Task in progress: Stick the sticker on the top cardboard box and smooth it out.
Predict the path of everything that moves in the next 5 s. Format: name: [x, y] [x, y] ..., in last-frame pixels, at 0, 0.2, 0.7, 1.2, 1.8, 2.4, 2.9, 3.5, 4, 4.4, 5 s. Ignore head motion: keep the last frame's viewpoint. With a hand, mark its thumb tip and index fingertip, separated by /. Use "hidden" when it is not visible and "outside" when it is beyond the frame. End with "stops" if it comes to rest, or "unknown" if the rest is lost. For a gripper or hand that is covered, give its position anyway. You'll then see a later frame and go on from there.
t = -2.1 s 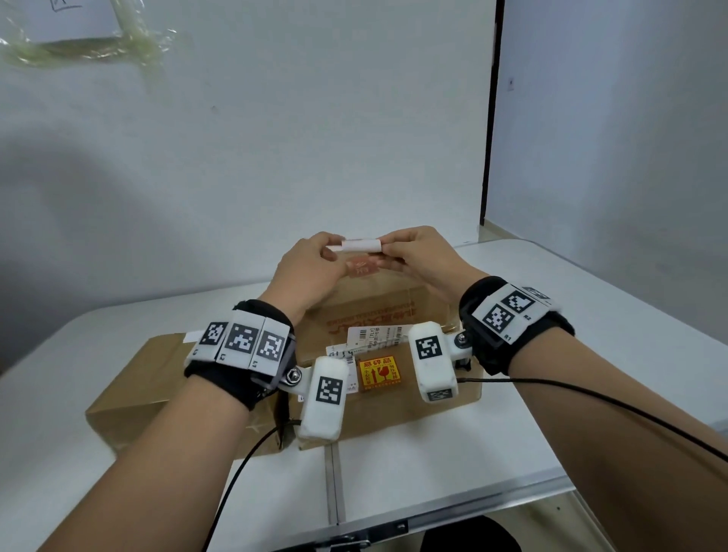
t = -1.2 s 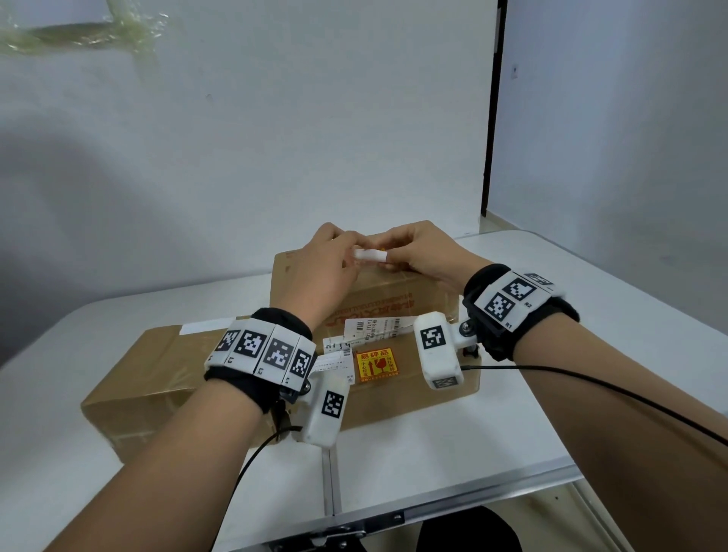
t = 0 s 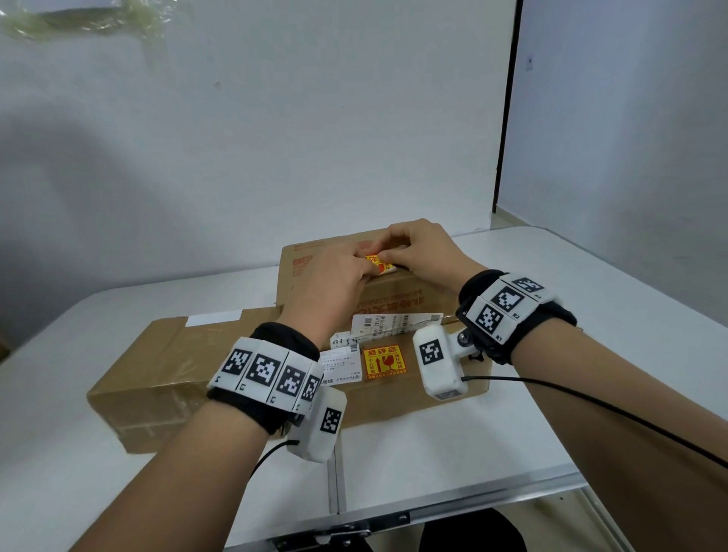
left hand: [378, 263]/[390, 253] [377, 266]/[389, 256] [377, 268]/[389, 258] [374, 267]/[385, 259] [374, 271]/[382, 266] [370, 280]/[372, 278] [347, 295]/[375, 272] [347, 294]/[376, 278] [363, 296]/[378, 280] [362, 294]/[390, 272] [328, 279]/[351, 275]
right hand: [380, 254]/[373, 253] [379, 256]/[373, 254] [374, 259]/[371, 258] [394, 247]/[385, 249] [403, 264]/[377, 259] [403, 266]/[385, 257] [399, 254]/[389, 263] [376, 271]/[376, 265] [387, 273]/[389, 271] stops

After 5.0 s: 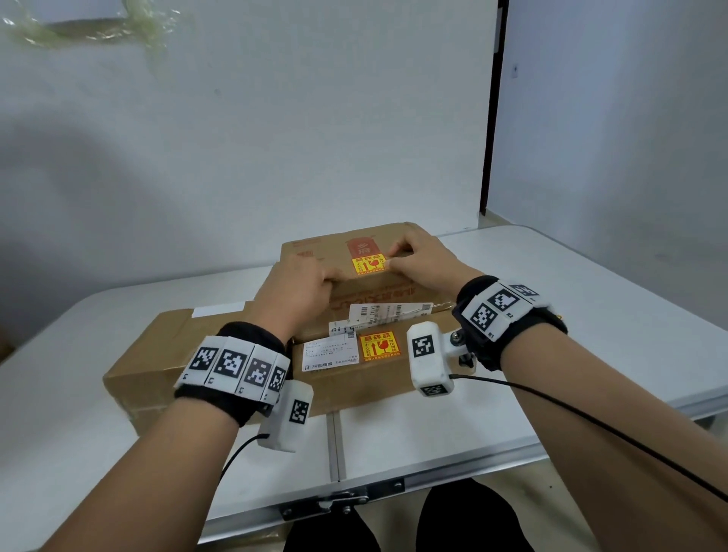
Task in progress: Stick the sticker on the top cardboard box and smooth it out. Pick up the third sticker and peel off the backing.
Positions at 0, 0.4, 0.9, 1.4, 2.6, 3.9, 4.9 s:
yellow and red fragile sticker: hidden hidden hidden [541, 316] [437, 245] [311, 304] [305, 300]
left hand: [327, 268]/[348, 265] [357, 272]/[366, 260] [379, 263]/[401, 273] [485, 259]/[507, 276] [429, 232]/[430, 210] [285, 291]/[292, 296] [301, 298]/[302, 301]
right hand: [385, 264]/[385, 265] [381, 257]/[385, 254] [446, 247]/[431, 241] [542, 299]/[540, 294] [456, 241]/[443, 223] [308, 291]/[305, 273] [309, 292]/[302, 301]

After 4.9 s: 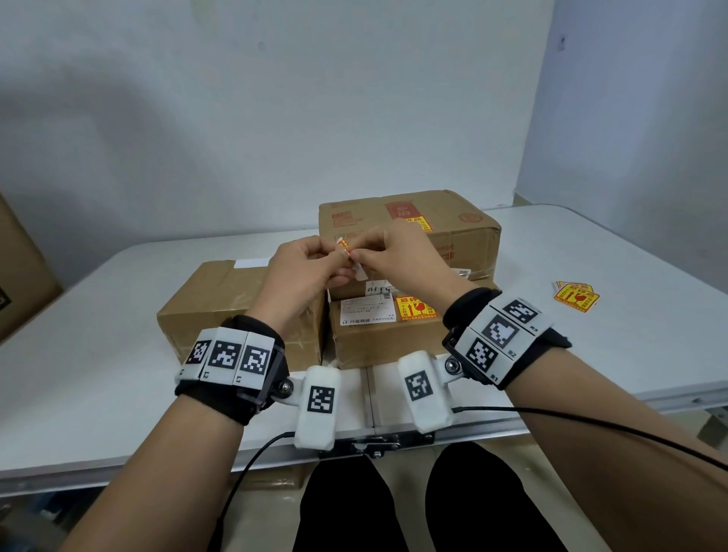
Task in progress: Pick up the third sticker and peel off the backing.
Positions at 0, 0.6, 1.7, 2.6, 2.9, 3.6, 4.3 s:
left hand: [346, 254]/[348, 257] [348, 254]/[353, 261] [349, 260]/[349, 265] [344, 251]/[350, 264] [354, 259]/[351, 267] [348, 264]/[337, 264] [358, 256]/[357, 269]
right hand: [355, 248]/[347, 258] [355, 251]/[353, 266] [357, 254]/[355, 261] [361, 253]/[356, 257] [361, 252]/[354, 260] [356, 259]/[358, 274] [360, 263]/[359, 269]

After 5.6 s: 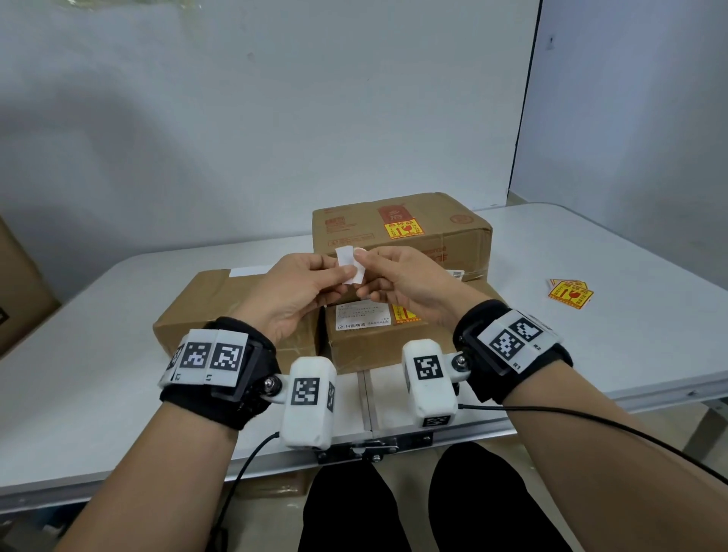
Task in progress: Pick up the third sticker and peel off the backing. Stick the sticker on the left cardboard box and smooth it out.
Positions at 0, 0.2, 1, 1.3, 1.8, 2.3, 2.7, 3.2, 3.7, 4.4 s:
yellow and red fragile sticker: [353, 264] [356, 271] [356, 276] [356, 271] [359, 268] [345, 231] [275, 239] [260, 235] [262, 231] [262, 259]
white sticker backing paper: [348, 264] [348, 271] [335, 273] [328, 267] [324, 262] [226, 232] hidden hidden hidden hidden
left hand: [355, 270]/[351, 270] [351, 274]/[346, 275] [330, 278]/[327, 279] [319, 267]/[313, 270] [308, 265]/[302, 266] [218, 247]/[217, 236] [150, 305]/[163, 292] [237, 261]/[242, 232] [243, 220]/[244, 221] [222, 262]/[218, 243]
right hand: [354, 251]/[349, 269] [357, 266]/[354, 270] [366, 275]/[364, 277] [369, 272]/[365, 271] [373, 268]/[369, 266] [357, 234]/[356, 234] [290, 239]/[290, 239] [272, 238]/[273, 226] [276, 202]/[266, 238] [282, 257]/[275, 250]

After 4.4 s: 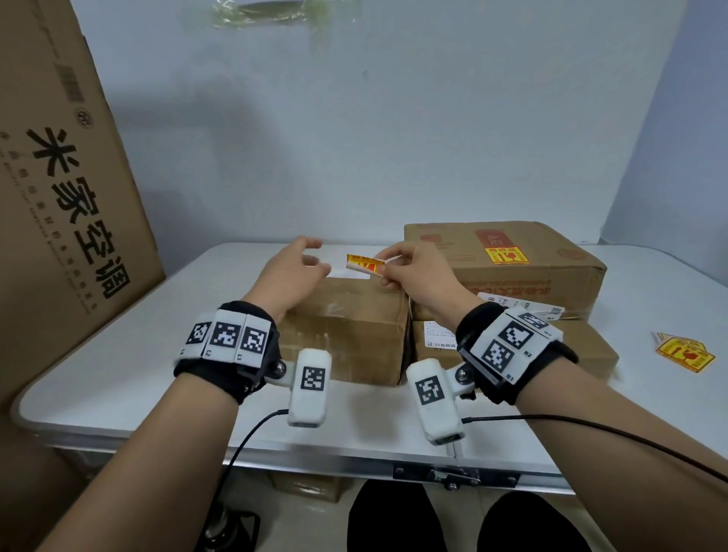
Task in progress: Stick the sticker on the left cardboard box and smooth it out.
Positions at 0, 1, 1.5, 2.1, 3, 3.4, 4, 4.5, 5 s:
yellow and red fragile sticker: [365, 265] [348, 291] [353, 293] [353, 297] stops
left hand: [329, 263]/[325, 244] [340, 295]/[346, 291] [340, 296]/[346, 296] [341, 301]/[349, 304] [340, 301]/[349, 303] [341, 304]/[347, 305] [336, 305]/[344, 305] [343, 307]/[345, 311] [345, 308]/[343, 316]
right hand: [385, 267]/[379, 258] [365, 287]/[364, 293] [361, 286]/[363, 291] [360, 291]/[363, 293] [371, 294]/[355, 291] [374, 296]/[363, 302] [370, 297]/[362, 294] [380, 302]/[352, 296] [383, 321]/[357, 323]

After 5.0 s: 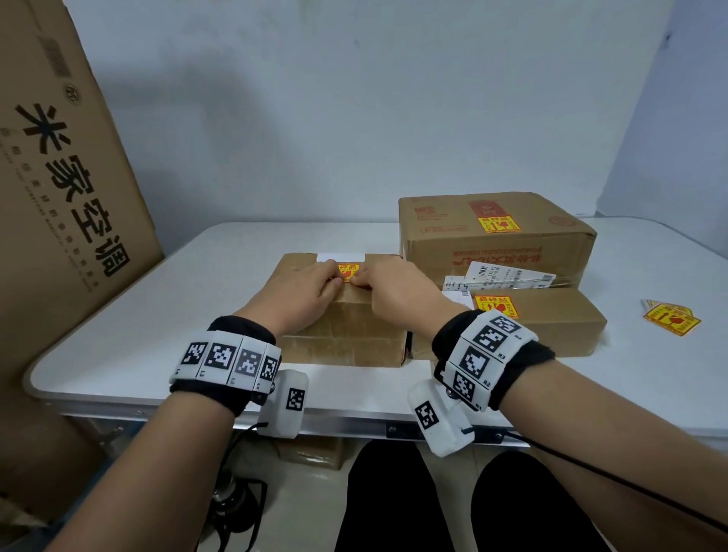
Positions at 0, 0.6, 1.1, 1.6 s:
left hand: [339, 278]/[337, 286] [348, 294]/[347, 278] [340, 306]/[323, 284] [338, 303]/[316, 278]
right hand: [375, 290]/[351, 293] [370, 283]/[349, 275] [353, 284]/[316, 274] [375, 284]/[359, 290]

